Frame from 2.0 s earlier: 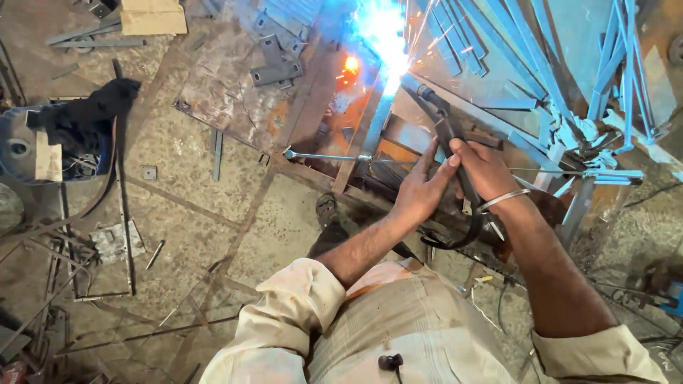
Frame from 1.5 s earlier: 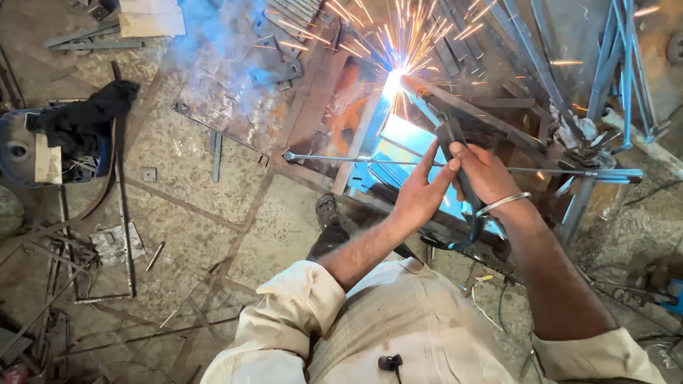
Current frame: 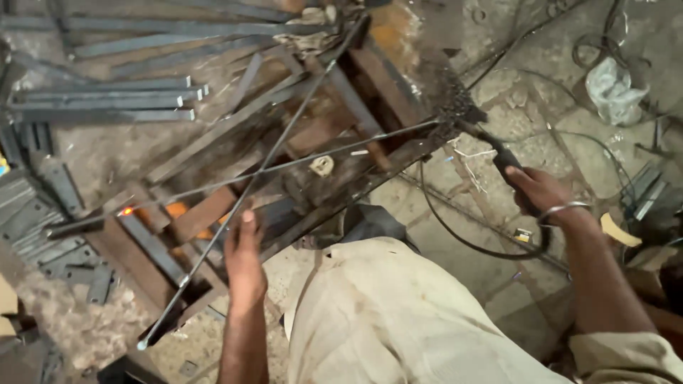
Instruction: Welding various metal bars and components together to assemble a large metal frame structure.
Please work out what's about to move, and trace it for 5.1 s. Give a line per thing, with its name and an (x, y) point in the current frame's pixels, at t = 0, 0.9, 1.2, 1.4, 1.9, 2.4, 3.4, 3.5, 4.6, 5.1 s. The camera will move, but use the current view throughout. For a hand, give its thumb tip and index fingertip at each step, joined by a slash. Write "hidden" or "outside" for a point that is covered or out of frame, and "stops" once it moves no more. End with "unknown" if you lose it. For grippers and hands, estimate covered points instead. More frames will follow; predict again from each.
X-shaped steel bar frame: (259, 172) (259, 172) (259, 172) (259, 172) (259, 172) (259, 172) (259, 172) (259, 172) (270, 158) (284, 166)
left hand: (246, 218)/(247, 207) (276, 287)/(265, 286) (278, 275)/(271, 270) (269, 261)/(264, 253) (228, 279)/(233, 271) (249, 262)/(257, 259) (251, 246)/(257, 239) (240, 248)/(248, 239) (217, 228)/(236, 215) (230, 236)/(242, 223)
right hand: (509, 171)/(513, 190) (468, 58)/(462, 60) (465, 61)/(460, 55) (425, 69)/(426, 54) (319, 192)/(319, 170) (319, 211)/(315, 182) (343, 161)/(319, 133) (323, 136)/(307, 109) (304, 109)/(306, 111) (318, 123)/(317, 119)

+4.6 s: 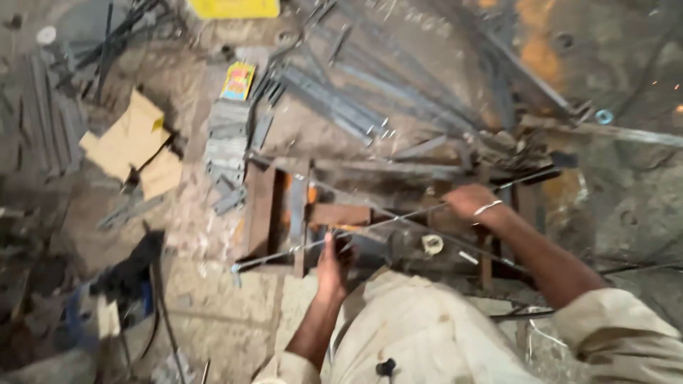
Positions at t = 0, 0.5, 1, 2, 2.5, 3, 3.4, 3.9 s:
X-shaped steel bar frame: (397, 218) (402, 231) (406, 238) (407, 237) (410, 235) (418, 225) (414, 230) (408, 230)
left hand: (325, 238)/(342, 238) (331, 251)/(343, 248) (339, 255)/(348, 254) (339, 251)/(340, 251) (339, 254)/(342, 252) (341, 246)/(344, 245) (335, 244)/(341, 245) (321, 249)/(333, 246)
right hand: (450, 203)/(449, 204) (453, 221)/(454, 216) (456, 225)/(454, 217) (459, 227)/(471, 223) (463, 225)/(468, 216) (484, 222)/(473, 194) (473, 221)/(478, 216) (462, 155)/(473, 141)

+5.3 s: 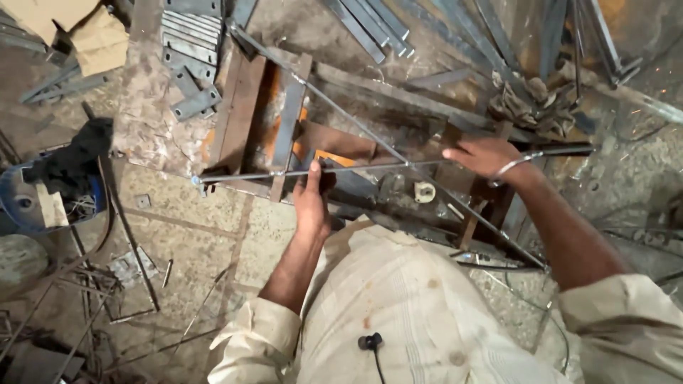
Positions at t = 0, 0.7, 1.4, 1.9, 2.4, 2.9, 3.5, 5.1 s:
X-shaped steel bar frame: (409, 163) (505, 102) (507, 166) (448, 162) (407, 148) (407, 138) (450, 151) (455, 135)
left hand: (313, 164)/(320, 163) (297, 124)/(312, 104) (354, 136)/(331, 98) (310, 108)/(316, 84) (303, 137)/(308, 124) (308, 142)/(322, 139) (307, 147)/(328, 143) (322, 149)/(338, 154)
right hand: (448, 151)/(462, 139) (576, 102)/(592, 100) (546, 163)/(584, 146) (453, 169)/(481, 153) (425, 175)/(442, 164) (427, 177)/(438, 170) (631, 151)/(665, 148) unknown

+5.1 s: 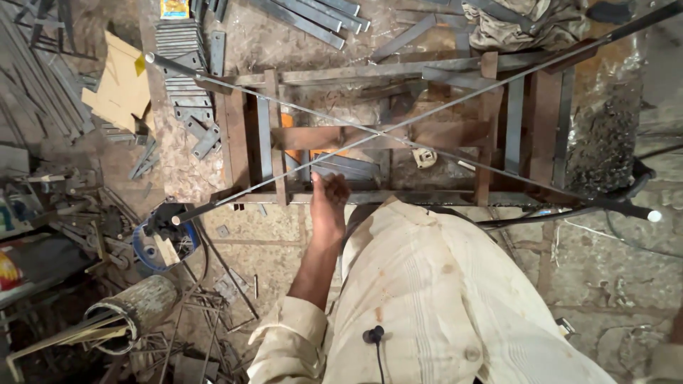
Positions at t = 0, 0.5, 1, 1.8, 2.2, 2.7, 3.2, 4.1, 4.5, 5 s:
black welding torch: hidden hidden hidden (681, 265) (576, 185) (446, 201) (421, 208) (404, 207) stops
left hand: (312, 178)/(333, 177) (325, 210)/(336, 206) (331, 246)/(339, 243) (343, 216)/(350, 215) (349, 217)/(355, 215) (375, 221)/(381, 213) (417, 232)/(419, 237) (403, 231)/(409, 224) (405, 230)/(408, 226) (410, 230)/(413, 223)

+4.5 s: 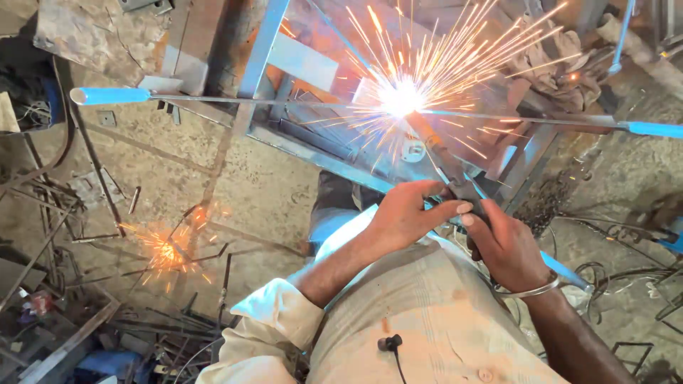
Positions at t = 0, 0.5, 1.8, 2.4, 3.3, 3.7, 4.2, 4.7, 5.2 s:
black welding torch: (458, 180) (459, 182) (461, 179) (461, 177) (458, 174) (459, 173) (478, 172) (477, 166) (473, 172)
left hand: (465, 209)/(454, 203) (468, 210)/(461, 201) (469, 210)/(462, 204) (472, 212)/(460, 203) (469, 207)/(458, 201) (466, 206)/(459, 196) (452, 200)/(438, 193) (437, 201)/(425, 194) (430, 212)/(420, 204)
right hand: (466, 218)/(466, 216) (469, 218)/(470, 206) (470, 220)/(473, 206) (471, 220)/(469, 208) (468, 214)/(464, 215) (468, 214)/(464, 208) (478, 205)/(474, 202) (480, 198)/(478, 192) (479, 203)/(479, 188)

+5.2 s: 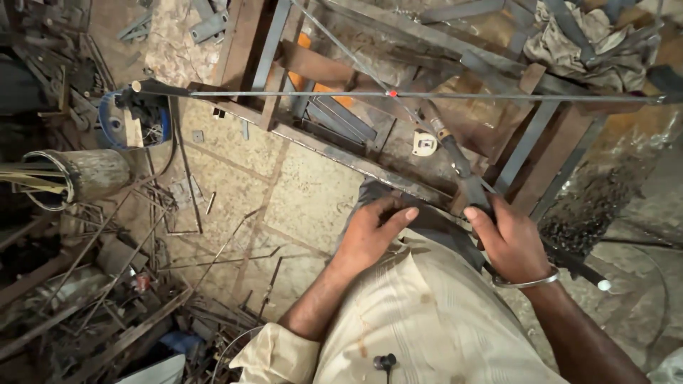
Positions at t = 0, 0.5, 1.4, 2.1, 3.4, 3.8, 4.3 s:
black welding torch: (467, 179) (460, 168) (454, 168) (463, 166) (394, 168) (351, 139) (330, 125)
left hand: (414, 213)/(411, 208) (459, 239)/(450, 183) (455, 235)/(445, 179) (414, 224)/(404, 179) (332, 185)/(347, 171) (300, 174)/(317, 145) (281, 173)/(305, 125)
right hand: (470, 209)/(478, 197) (464, 197)/(472, 195) (459, 197)/(468, 199) (462, 196)/(460, 197) (393, 210)/(393, 191) (345, 168)/(361, 169) (320, 149)/(350, 140)

